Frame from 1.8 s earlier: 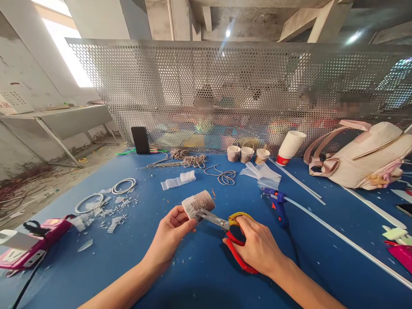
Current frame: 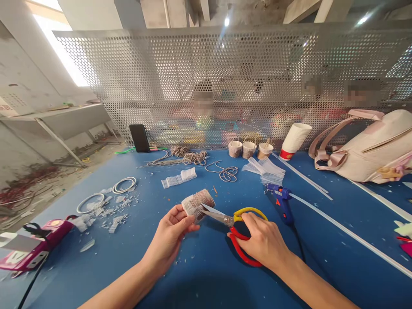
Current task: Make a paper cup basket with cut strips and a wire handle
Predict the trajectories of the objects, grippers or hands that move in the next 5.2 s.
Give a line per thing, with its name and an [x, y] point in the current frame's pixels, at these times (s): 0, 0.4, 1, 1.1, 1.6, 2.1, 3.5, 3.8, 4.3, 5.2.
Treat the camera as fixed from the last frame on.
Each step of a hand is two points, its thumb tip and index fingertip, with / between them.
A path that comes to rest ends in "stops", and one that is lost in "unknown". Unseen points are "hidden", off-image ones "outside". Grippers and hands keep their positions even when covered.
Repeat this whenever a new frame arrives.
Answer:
scissors with red and yellow handles: [233, 223] [233, 223] [232, 226] [232, 226] [233, 228] [240, 215] [225, 220] stops
left hand: [197, 214]/[193, 207] [198, 216]/[195, 209] [200, 218]/[197, 210] [200, 218]/[197, 211] [200, 219]/[197, 211] [194, 212]/[190, 210] [188, 212]/[187, 209] [190, 214]/[190, 208] [188, 213]/[188, 199] [189, 214]/[188, 205]
right hand: [232, 229]/[240, 224] [233, 228]/[240, 224] [227, 237]/[237, 229] [226, 238]/[238, 231] [228, 241]/[243, 238] [234, 223]/[241, 230] [226, 225]/[230, 218] [226, 224]/[231, 219] [227, 223]/[234, 218] [223, 228]/[234, 226]

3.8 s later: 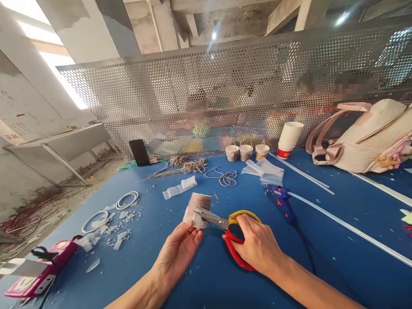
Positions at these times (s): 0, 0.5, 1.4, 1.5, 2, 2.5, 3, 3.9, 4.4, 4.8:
left hand: [193, 223]/[192, 217] [190, 222]/[190, 208] [192, 223]/[189, 214] [192, 224]/[190, 214] [191, 222]/[188, 215] [191, 222]/[186, 216] [191, 221]/[185, 210] [190, 221]/[188, 206] stops
right hand: [228, 230]/[234, 224] [230, 228]/[237, 223] [226, 234]/[237, 231] [227, 236]/[240, 234] [228, 231]/[237, 224] [228, 232]/[237, 226] [228, 235]/[237, 230] [229, 229]/[238, 225] stops

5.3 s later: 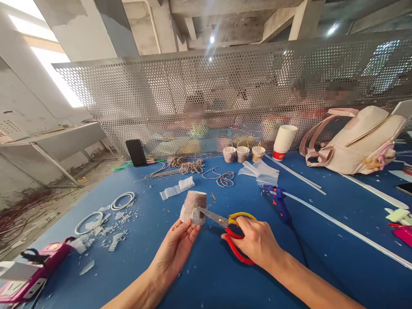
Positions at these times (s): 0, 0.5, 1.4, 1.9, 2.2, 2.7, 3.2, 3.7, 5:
twine-wrapped paper cup with white lace trim: [194, 208] [195, 208] [195, 209] [199, 211] [200, 209] [193, 206] [188, 204] [188, 203] [183, 202]
scissors with red and yellow handles: [229, 225] [229, 222] [235, 218] [231, 220] [232, 219] [227, 227] [225, 229] [223, 230] [218, 217]
left hand: [192, 221]/[189, 208] [192, 222]/[188, 217] [193, 218]/[190, 216] [199, 224]/[195, 217] [189, 216]/[192, 210] [191, 218]/[188, 209] [191, 219]/[186, 215] [189, 218]/[186, 212] [186, 216]/[182, 211]
right hand: [225, 231]/[237, 229] [228, 227]/[235, 220] [230, 221]/[238, 227] [226, 227]/[233, 221] [228, 226]/[232, 219] [228, 231]/[232, 224] [226, 232]/[231, 225] [219, 236]/[227, 229] [215, 223]/[224, 217]

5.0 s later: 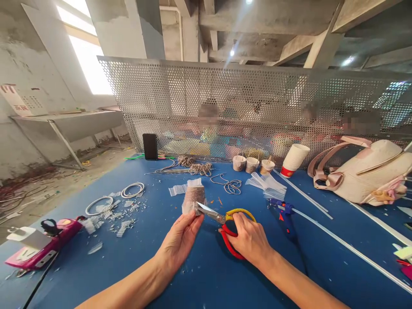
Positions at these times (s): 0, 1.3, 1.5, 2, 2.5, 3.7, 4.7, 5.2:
left hand: [194, 214]/[193, 208] [191, 210]/[189, 208] [192, 211]/[189, 208] [191, 211]/[189, 207] [194, 212]/[193, 209] [196, 213]/[194, 208] [199, 213]/[202, 206] [202, 216]/[207, 212]

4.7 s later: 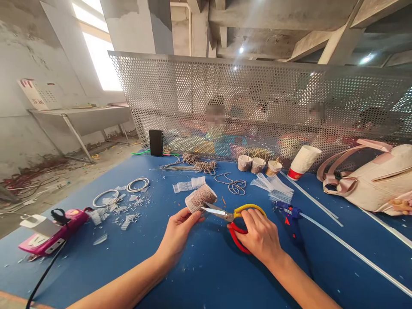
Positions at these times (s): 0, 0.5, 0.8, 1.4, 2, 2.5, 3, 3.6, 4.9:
twine-wrapped paper cup with white lace trim: [201, 198] [203, 204] [204, 204] [203, 203] [201, 202] [203, 207] [203, 207] [206, 207] [195, 196]
scissors with red and yellow handles: [233, 218] [234, 221] [235, 221] [232, 223] [231, 223] [233, 222] [233, 224] [232, 224] [222, 227]
left hand: [202, 212]/[205, 204] [205, 215]/[210, 211] [205, 216]/[210, 211] [204, 213]/[208, 209] [204, 213]/[205, 205] [203, 215]/[207, 210] [204, 216]/[207, 211] [198, 208]/[200, 203] [197, 211]/[194, 208]
right hand: [232, 221]/[239, 217] [234, 223]/[242, 221] [233, 225]/[242, 223] [229, 231]/[237, 227] [229, 227]/[237, 222] [232, 225]/[241, 224] [230, 230]/[240, 228] [227, 231]/[231, 224] [218, 236]/[224, 227]

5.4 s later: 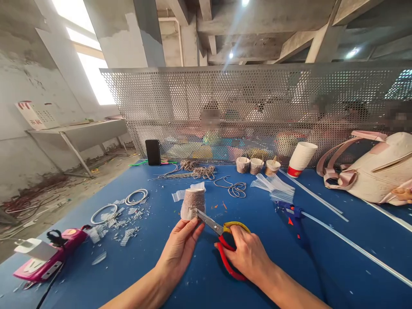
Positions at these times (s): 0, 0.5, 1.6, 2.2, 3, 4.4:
twine-wrapped paper cup with white lace trim: [193, 204] [194, 205] [196, 207] [197, 210] stops
scissors with red and yellow handles: [223, 233] [223, 235] [227, 229] [228, 230] [227, 231] [245, 219]
right hand: [218, 240]/[227, 236] [216, 244]/[228, 248] [226, 234]/[233, 227] [226, 238]/[234, 234] [225, 237]/[233, 232] [238, 225]/[244, 236]

